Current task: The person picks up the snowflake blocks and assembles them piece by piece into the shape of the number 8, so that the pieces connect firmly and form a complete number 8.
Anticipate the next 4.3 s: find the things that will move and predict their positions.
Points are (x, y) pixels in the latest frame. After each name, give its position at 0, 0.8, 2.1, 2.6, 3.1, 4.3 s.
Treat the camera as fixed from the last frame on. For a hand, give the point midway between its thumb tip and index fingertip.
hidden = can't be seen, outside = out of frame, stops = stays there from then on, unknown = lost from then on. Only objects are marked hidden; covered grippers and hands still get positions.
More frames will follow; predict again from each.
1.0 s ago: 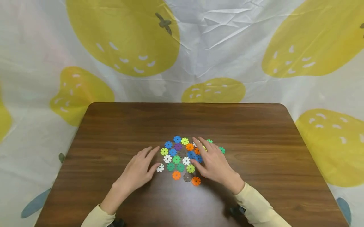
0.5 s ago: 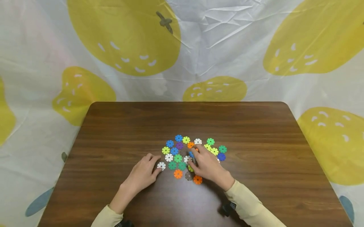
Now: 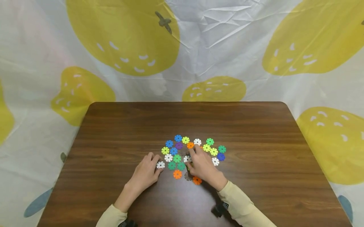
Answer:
white snowflake block: (161, 165) (163, 161) (168, 156) (166, 157) (169, 157) (160, 155)
white snowflake block: (187, 159) (186, 160) (175, 156) (171, 156) (172, 156) (163, 155)
left hand: (165, 163) (167, 158) (170, 152) (166, 152) (169, 153) (163, 150)
right hand: (188, 156) (189, 156) (179, 154) (176, 154) (177, 155) (179, 156)

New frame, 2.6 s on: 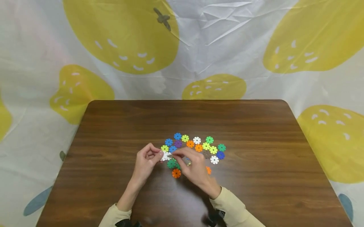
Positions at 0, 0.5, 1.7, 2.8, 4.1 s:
white snowflake block: (165, 156) (168, 156) (159, 153) (159, 151) (162, 150)
white snowflake block: (170, 155) (171, 155) (162, 154) (163, 153) (165, 154)

